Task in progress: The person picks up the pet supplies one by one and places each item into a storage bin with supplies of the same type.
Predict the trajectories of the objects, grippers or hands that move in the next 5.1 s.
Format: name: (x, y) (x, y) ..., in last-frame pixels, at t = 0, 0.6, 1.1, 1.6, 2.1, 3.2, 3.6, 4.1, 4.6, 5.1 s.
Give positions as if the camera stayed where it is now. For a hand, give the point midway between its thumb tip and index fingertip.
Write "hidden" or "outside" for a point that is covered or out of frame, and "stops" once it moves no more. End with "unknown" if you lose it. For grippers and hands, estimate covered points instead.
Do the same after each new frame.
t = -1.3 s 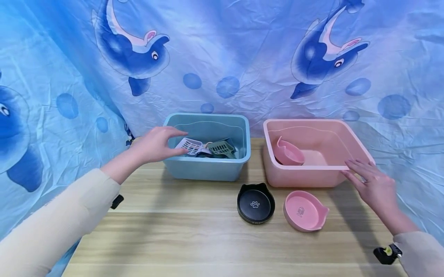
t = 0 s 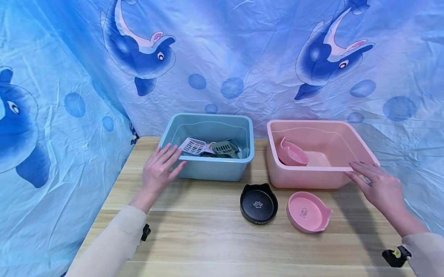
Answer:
black paw-print pet bowl: (258, 205) (258, 205) (258, 205) (258, 205) (258, 203) (249, 204) (248, 204) (244, 205) (245, 207) (245, 209)
right hand: (347, 169) (340, 172) (297, 184) (277, 189) (267, 190) (259, 197) (257, 198) (253, 198) stops

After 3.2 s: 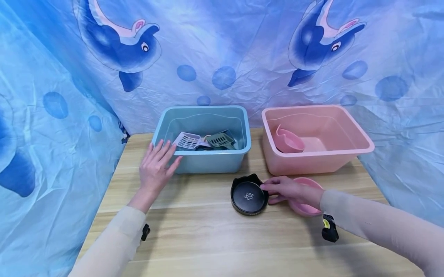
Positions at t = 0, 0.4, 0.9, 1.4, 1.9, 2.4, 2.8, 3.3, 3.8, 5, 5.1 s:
black paw-print pet bowl: (249, 195) (248, 196) (243, 198) (245, 199) (245, 201) (248, 200) (261, 188) (292, 151) (313, 119) (320, 140) (321, 141)
right hand: (259, 189) (256, 189) (252, 190) (252, 190) (251, 191) (255, 187) (266, 172) (296, 131) (317, 99) (318, 125) (317, 127)

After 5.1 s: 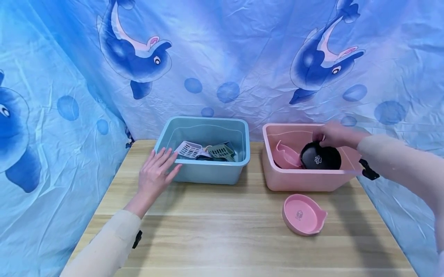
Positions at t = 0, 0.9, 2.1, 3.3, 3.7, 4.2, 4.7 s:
black paw-print pet bowl: (320, 157) (313, 164) stops
right hand: (317, 144) (317, 149) (326, 150) (316, 198) (311, 203) (306, 206) (306, 207)

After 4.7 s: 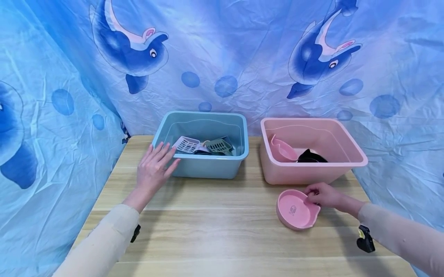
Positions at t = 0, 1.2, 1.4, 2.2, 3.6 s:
pink cat-ear pet bowl: (297, 209) (335, 187) (339, 168) (320, 136) (305, 152)
right hand: (303, 201) (339, 168) (341, 150) (316, 120) (307, 141)

